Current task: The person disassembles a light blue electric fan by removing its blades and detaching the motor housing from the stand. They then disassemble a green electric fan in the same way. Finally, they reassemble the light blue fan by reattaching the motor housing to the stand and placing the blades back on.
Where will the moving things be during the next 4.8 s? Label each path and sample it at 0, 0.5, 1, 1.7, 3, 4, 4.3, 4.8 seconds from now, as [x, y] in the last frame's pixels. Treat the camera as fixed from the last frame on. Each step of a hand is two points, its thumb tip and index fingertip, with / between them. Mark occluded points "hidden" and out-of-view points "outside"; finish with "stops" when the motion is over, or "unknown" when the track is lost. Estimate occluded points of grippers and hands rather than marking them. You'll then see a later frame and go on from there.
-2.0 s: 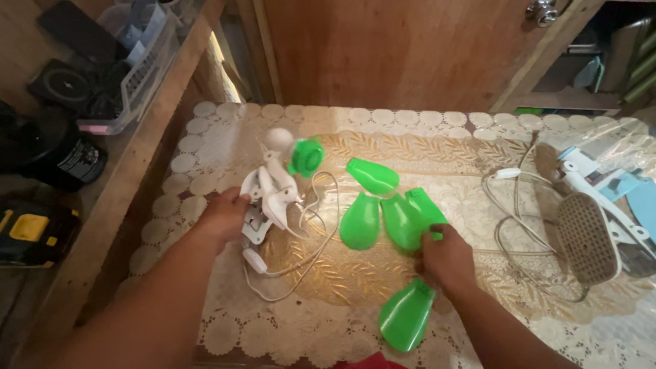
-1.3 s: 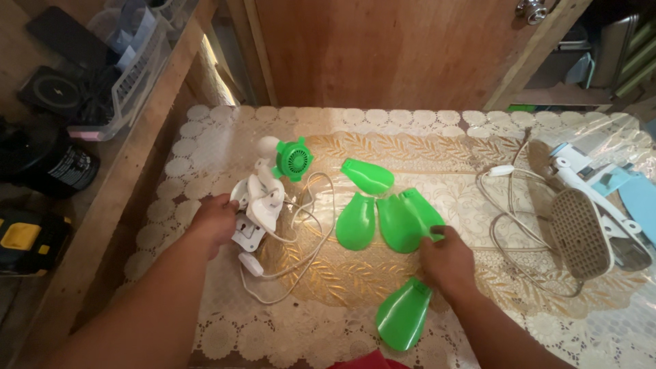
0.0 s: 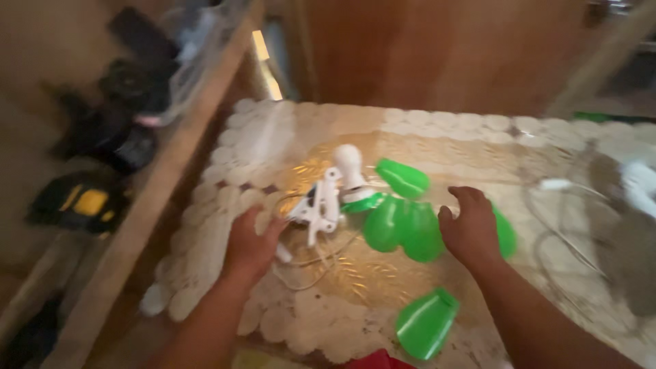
white clip fan with green hub: [332, 198] [332, 198] [332, 198] [330, 202] [330, 196] outside stops
white clip fan with light blue hub: [633, 210] [633, 210] [633, 210] [633, 210] [633, 210] [633, 210] [633, 210] outside
green fan blade: [421, 232] [414, 234] [416, 212] [416, 212] hidden hidden hidden hidden
green fan blade: [425, 324] [425, 324] [398, 270] [411, 249] [421, 245] hidden hidden hidden
left hand: [281, 223]/[259, 209] [275, 299]/[251, 277] [343, 312]/[350, 294] [301, 233]/[293, 214] [340, 214]/[323, 181] [649, 250]/[626, 240] outside outside/[641, 222]
right hand: [445, 209]/[454, 188] [416, 204]/[422, 184] [400, 281]/[404, 266] [400, 261]/[432, 242] [440, 214]/[444, 215] outside outside outside

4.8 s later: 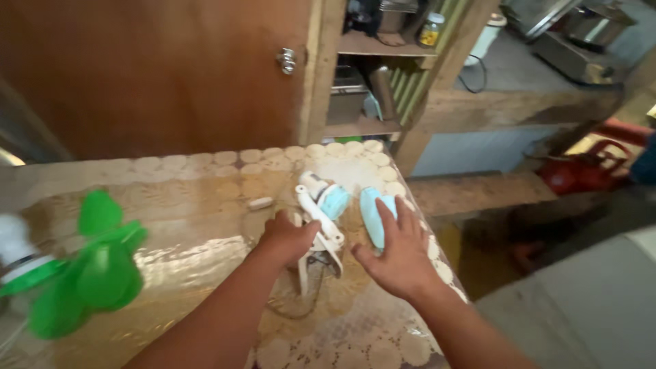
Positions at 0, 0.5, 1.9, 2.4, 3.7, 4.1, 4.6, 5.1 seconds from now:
white clip fan with light blue hub: [320, 217] [318, 205] [309, 213] [314, 180] [275, 209] [281, 216] [289, 221] [293, 217]
left hand: [318, 225]/[281, 214] [298, 225]/[294, 213] [311, 175]/[308, 191] [318, 117]/[350, 145] [212, 215]/[251, 199] [222, 183]/[264, 195] [227, 188]/[278, 198] [248, 165]/[283, 191]
right hand: [357, 250]/[383, 202] [358, 192]/[376, 179] [332, 278]/[333, 223] [329, 255]/[337, 207] [307, 205]/[297, 162] [309, 225]/[304, 178] [317, 227]/[312, 190] [319, 228]/[324, 185]

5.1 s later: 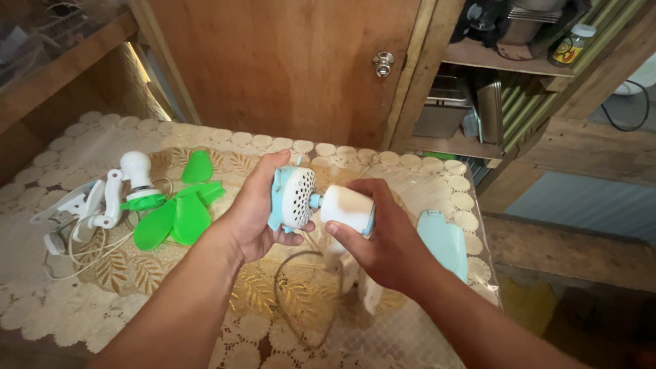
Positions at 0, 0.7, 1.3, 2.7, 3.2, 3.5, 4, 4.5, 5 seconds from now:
white clip fan with light blue hub: [328, 215] [329, 196] [333, 199] [317, 209] [316, 209] [331, 213] [347, 207] [362, 217] [353, 225]
left hand: [284, 153]/[314, 185] [264, 142]/[296, 134] [262, 152]/[311, 166] [267, 139]/[298, 175] [283, 133]/[304, 180] [296, 141]/[298, 169] [330, 181]/[318, 162] [341, 238]/[345, 166] [347, 265]/[343, 188]
right hand: [332, 229]/[352, 189] [339, 205]/[354, 165] [345, 201]/[359, 160] [326, 234]/[345, 184] [323, 235]/[350, 189] [341, 209]/[352, 188] [369, 185]/[360, 164] [400, 152]/[374, 161] [384, 152]/[358, 163]

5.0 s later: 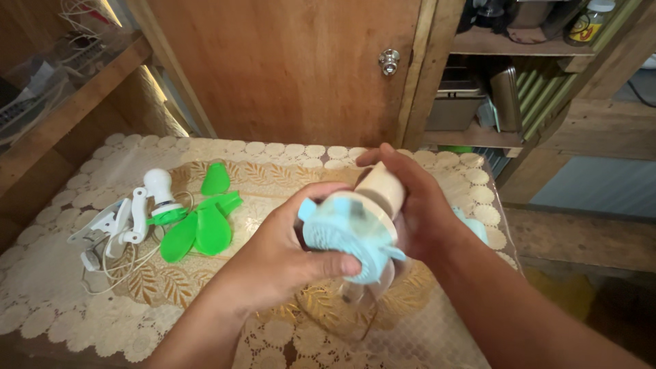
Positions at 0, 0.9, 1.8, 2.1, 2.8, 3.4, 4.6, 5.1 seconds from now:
white clip fan with light blue hub: [365, 225] [412, 170] [434, 162] [444, 167] [552, 143] [526, 147] [446, 189] [434, 198]
left hand: [358, 265]/[352, 189] [324, 260]/[327, 229] [396, 207]/[384, 207] [391, 217]/[398, 235] [318, 275]/[304, 274] [345, 285]/[356, 247] [420, 273]/[359, 218] [397, 252]/[351, 233]
right hand: [392, 151]/[367, 164] [453, 69]/[424, 89] [432, 135]/[410, 154] [440, 135]/[419, 155] [563, 113]/[528, 132] [532, 120]/[500, 135] [455, 152]/[432, 156] [454, 159]/[430, 161]

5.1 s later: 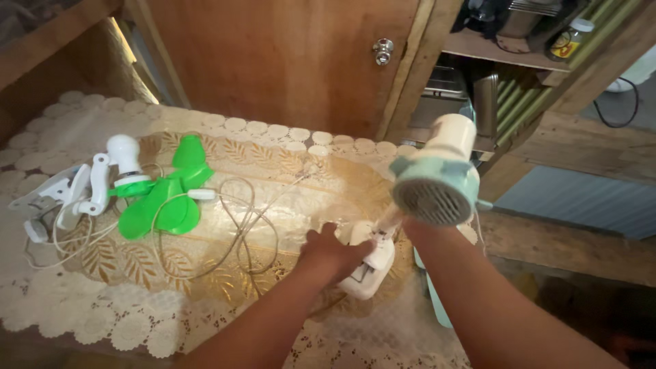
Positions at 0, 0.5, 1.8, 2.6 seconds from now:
white clip fan with light blue hub: [415, 195] [386, 208] [362, 204] [380, 198]
left hand: [375, 245]/[330, 224] [351, 254]/[350, 263] [328, 222]/[329, 183] [375, 174]/[356, 144]
right hand: [439, 158]/[415, 158] [392, 160]/[374, 168] [396, 168]/[375, 176] [433, 183]/[408, 171]

